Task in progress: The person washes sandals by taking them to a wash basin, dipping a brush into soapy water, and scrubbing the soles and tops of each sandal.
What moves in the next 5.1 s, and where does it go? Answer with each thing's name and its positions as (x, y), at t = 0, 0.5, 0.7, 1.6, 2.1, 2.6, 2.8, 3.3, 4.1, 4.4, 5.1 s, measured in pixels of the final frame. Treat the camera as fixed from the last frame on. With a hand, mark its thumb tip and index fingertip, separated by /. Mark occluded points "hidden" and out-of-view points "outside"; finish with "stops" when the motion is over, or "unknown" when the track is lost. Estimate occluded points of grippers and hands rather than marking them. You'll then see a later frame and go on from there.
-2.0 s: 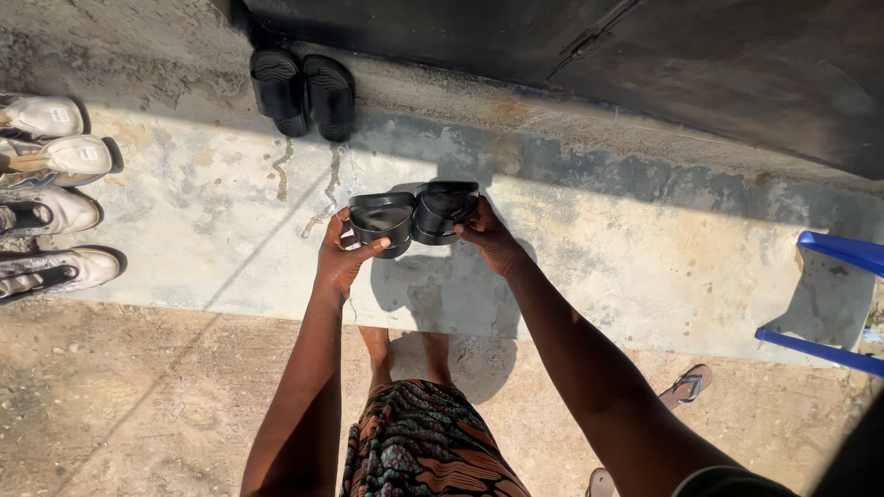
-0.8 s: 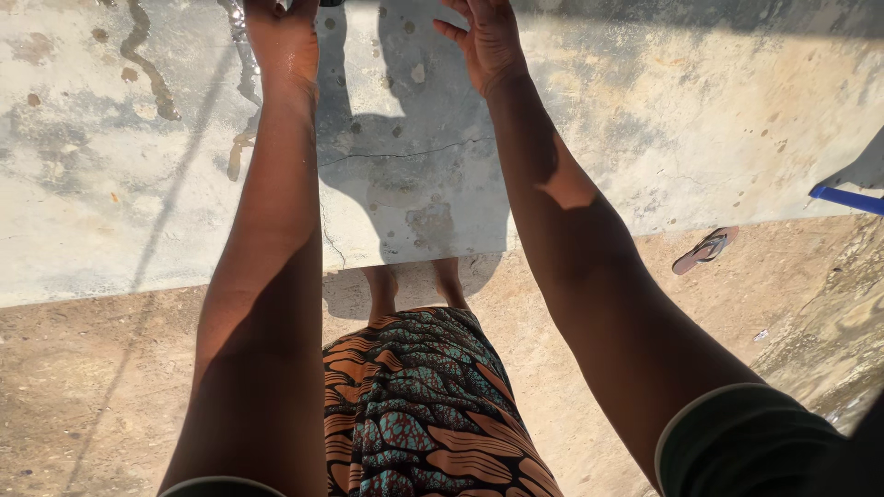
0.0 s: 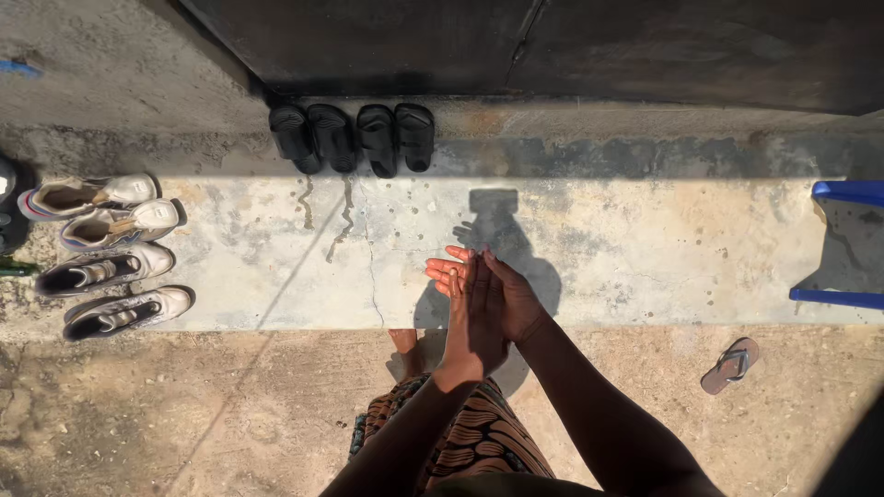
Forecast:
dark grey sandal with red sole: hidden outside outside outside outside outside outside outside (25, 496) outside outside
dark grey sandal with red sole: hidden (0, 217) (0, 217) (0, 217) (0, 217) (0, 217) (0, 217) outside outside outside outside
left hand: (504, 328)/(499, 271) (397, 485)/(356, 450) outside outside outside outside outside outside outside outside outside
right hand: (489, 254)/(450, 254) (320, 456)/(331, 425) outside outside outside outside (4, 253)/(13, 240) outside outside outside outside

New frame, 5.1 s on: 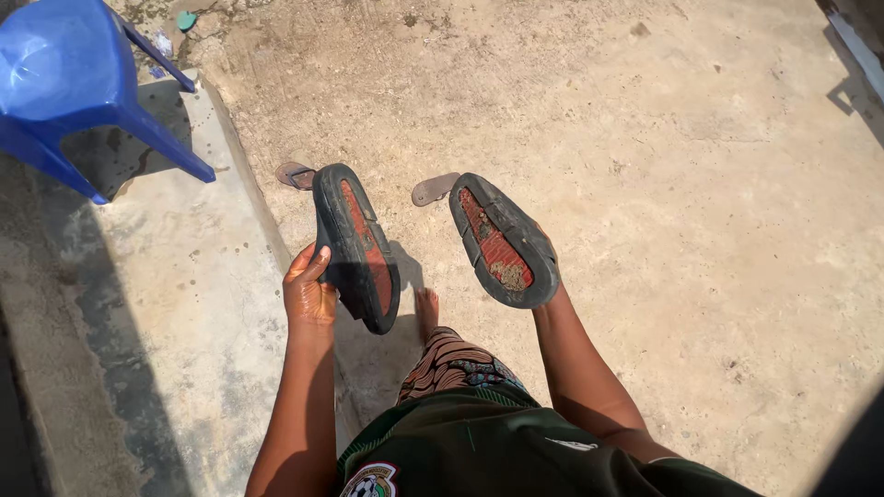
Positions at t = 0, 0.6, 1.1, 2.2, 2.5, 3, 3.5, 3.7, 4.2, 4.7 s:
dark grey sandal with red sole: (356, 248) outside outside outside outside outside outside outside outside outside
dark grey sandal with red sole: (503, 240) outside outside outside outside outside outside outside outside outside
left hand: (323, 261)/(317, 250) outside outside outside outside outside outside outside outside outside
right hand: (525, 244)/(510, 228) outside outside outside outside outside outside outside outside outside

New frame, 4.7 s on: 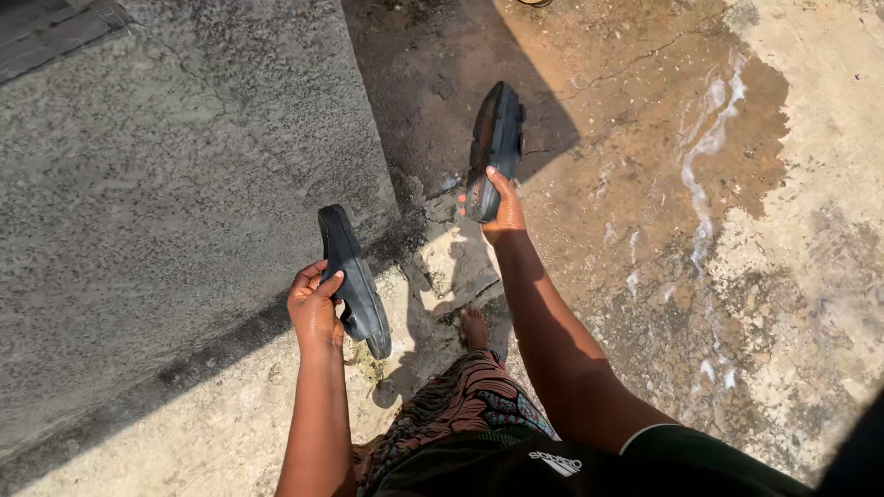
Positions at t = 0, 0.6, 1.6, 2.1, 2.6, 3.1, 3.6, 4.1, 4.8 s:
dark grey sandal with red sole: (354, 280) (371, 239) (370, 233) (370, 223) (362, 228) (371, 219) (387, 199) (462, 126) outside
dark grey sandal with red sole: (495, 149) (418, 123) (426, 114) (450, 61) (402, 113) (404, 132) (453, 105) (553, 65) outside
left hand: (339, 273)/(326, 262) (355, 232)/(339, 226) (358, 226)/(343, 221) (356, 217)/(341, 212) (350, 223)/(335, 218) (357, 211)/(344, 206) (374, 191)/(363, 180) (447, 117)/(441, 103) outside
right hand: (482, 172)/(473, 168) (407, 155)/(414, 142) (440, 151)/(424, 151) (426, 113)/(430, 103) (395, 162)/(397, 149) (414, 176)/(415, 158) (495, 150)/(455, 140) (588, 121)/(546, 111) outside

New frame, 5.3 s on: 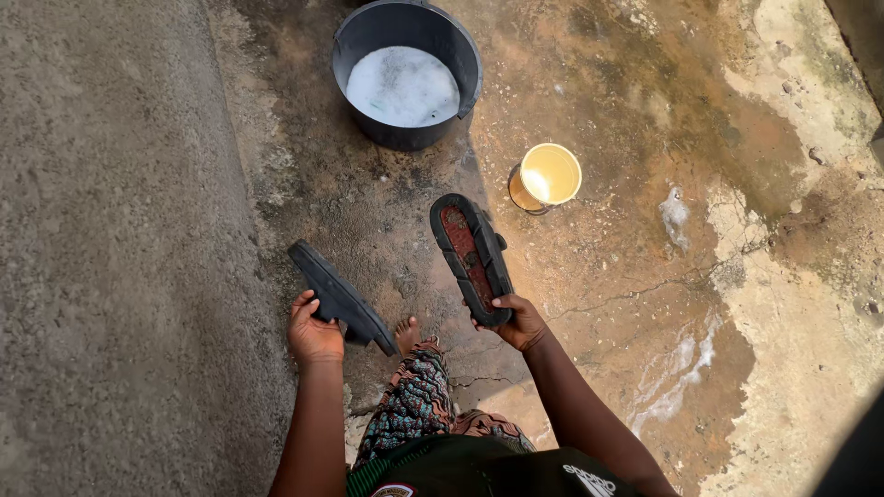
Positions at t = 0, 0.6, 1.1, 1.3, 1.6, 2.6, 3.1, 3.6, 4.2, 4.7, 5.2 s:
dark grey sandal with red sole: (341, 297) (304, 114) outside outside outside (332, 22) (329, 10) (342, 10) stops
dark grey sandal with red sole: (471, 260) (427, 53) outside outside outside outside outside outside outside outside outside
left hand: (315, 303)/(306, 293) (270, 84)/(268, 81) outside outside outside outside/(319, 3) outside outside outside outside outside
right hand: (494, 300)/(471, 287) (440, 73)/(424, 76) outside outside outside outside outside outside (415, 127)/(408, 130) outside (417, 108)/(415, 111)

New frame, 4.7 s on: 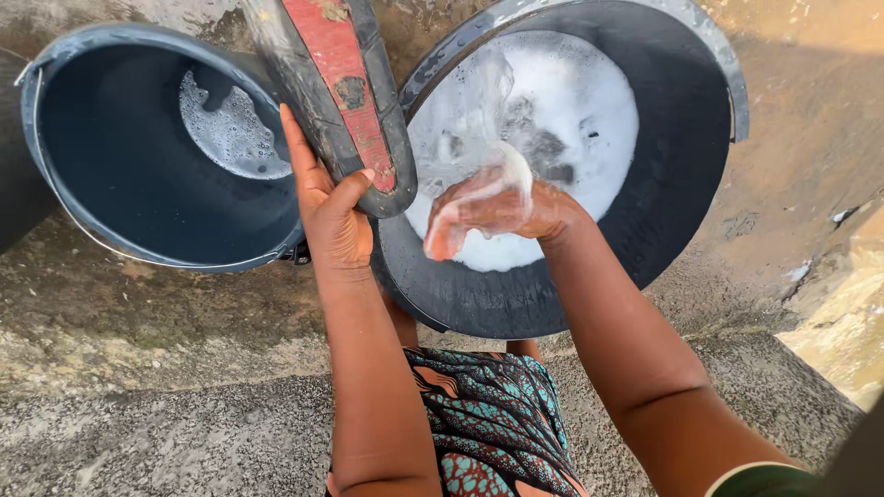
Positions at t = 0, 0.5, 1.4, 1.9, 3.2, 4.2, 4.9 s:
dark grey sandal with red sole: (338, 83) (356, 80) (372, 103) (368, 110) (376, 83) (374, 83) (372, 75)
black scrubbing brush: hidden hidden hidden hidden (388, 23) outside (553, 134)
left hand: (372, 180)/(281, 102) (366, 179)/(311, 106) (379, 199)/(323, 132) (378, 207)/(328, 140) (372, 169)/(340, 105) (377, 166)/(335, 106) (378, 163)/(331, 106)
right hand: (471, 212)/(444, 235) (554, 156)/(544, 154) (558, 164)/(568, 155) (549, 146)/(589, 128) (409, 48)/(409, 7) (423, 3)/outside (572, 125)/(548, 126)

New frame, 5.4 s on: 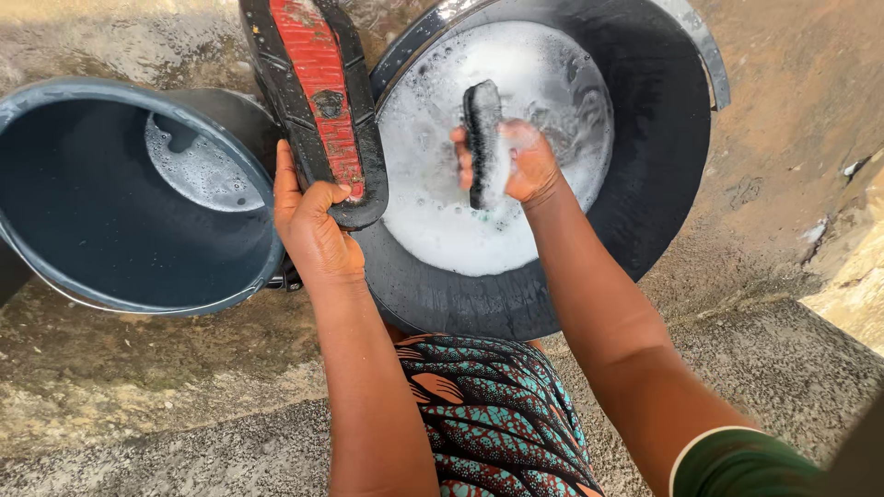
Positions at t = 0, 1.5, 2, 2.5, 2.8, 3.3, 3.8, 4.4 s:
dark grey sandal with red sole: (319, 99) (297, 83) (303, 88) (295, 62) (285, 59) outside (335, 24) (337, 52)
black scrubbing brush: (482, 144) outside (328, 74) (564, 155) (499, 152) (367, 57) (341, 114) (335, 90)
left hand: (339, 189)/(290, 137) (314, 182)/(271, 111) (321, 184)/(279, 113) (313, 158)/(275, 101) (304, 150)/(273, 100) (292, 71)/(295, 38) (284, 78)/(303, 65) (295, 106)/(310, 90)
right hand: (498, 136)/(460, 131) (301, 31)/outside (349, 136)/(315, 75) (572, 128)/(559, 138) (493, 137)/(472, 149) (381, 99)/(361, 15) (363, 122)/(331, 55) (353, 66)/(354, 39)

